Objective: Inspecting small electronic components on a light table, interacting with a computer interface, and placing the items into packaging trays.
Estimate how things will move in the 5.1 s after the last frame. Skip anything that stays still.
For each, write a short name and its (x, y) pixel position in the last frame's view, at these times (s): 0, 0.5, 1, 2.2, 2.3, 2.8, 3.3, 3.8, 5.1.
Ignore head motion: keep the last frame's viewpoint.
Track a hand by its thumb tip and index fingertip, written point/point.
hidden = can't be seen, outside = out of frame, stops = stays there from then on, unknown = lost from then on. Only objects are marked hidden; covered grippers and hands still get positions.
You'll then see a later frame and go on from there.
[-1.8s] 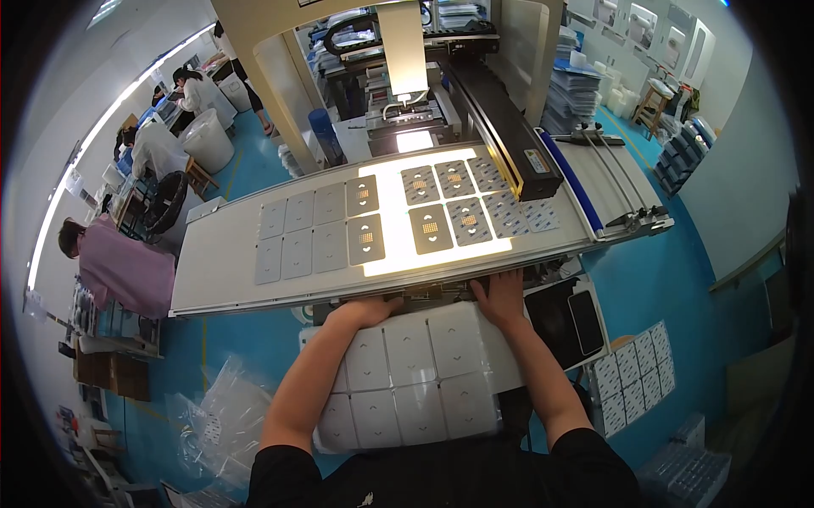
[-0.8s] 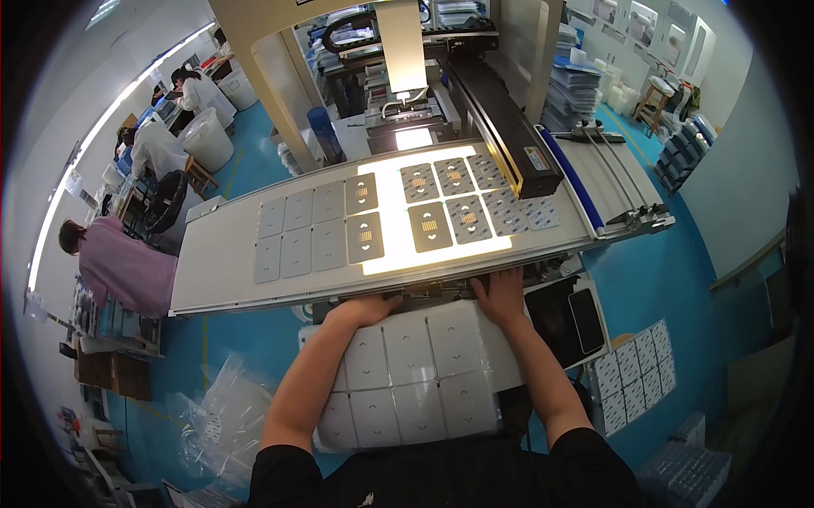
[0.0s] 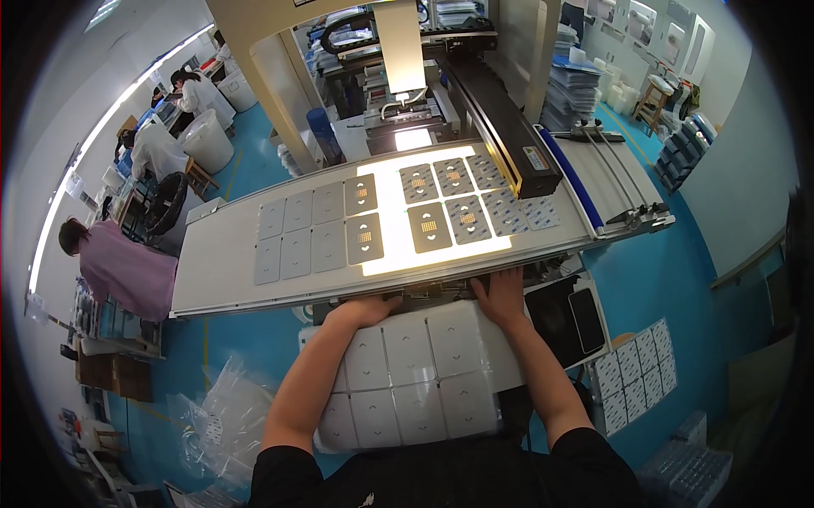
black computer mouse: (558, 338) (558, 338) (558, 338) (558, 338) (558, 338) (558, 338) (554, 329) (550, 321) (546, 322)
right hand: (478, 281)/(492, 252) (477, 282)/(492, 253) (494, 282)/(508, 253) (513, 307)/(521, 285) (496, 297)/(508, 272) (479, 277)/(491, 247) (520, 310)/(532, 287) (542, 323)/(547, 308) (541, 324)/(544, 311)

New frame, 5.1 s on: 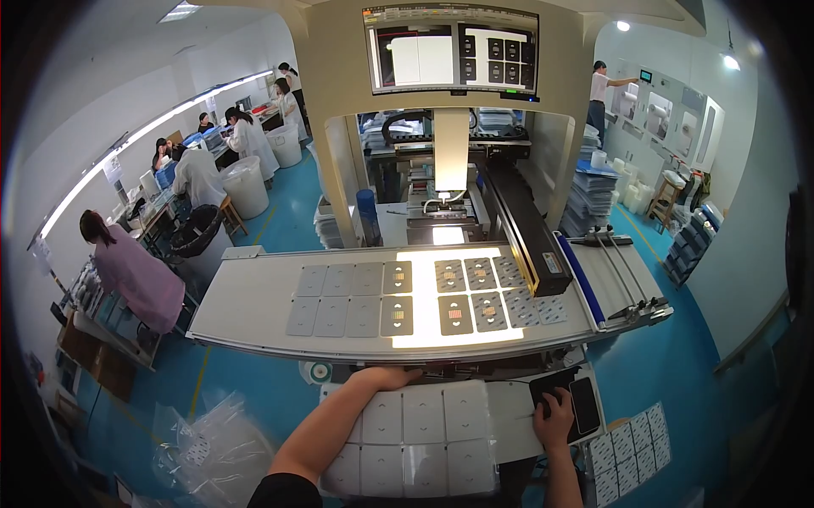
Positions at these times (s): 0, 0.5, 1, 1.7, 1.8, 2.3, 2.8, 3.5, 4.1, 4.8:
left hand: (422, 374)/(415, 356) (423, 373)/(417, 353) (423, 372)/(416, 353) (423, 373)/(418, 354) (423, 373)/(417, 354) (424, 372)/(419, 354) (422, 372)/(416, 353) (426, 369)/(422, 354) (466, 414)/(459, 376) (521, 450)/(506, 442)

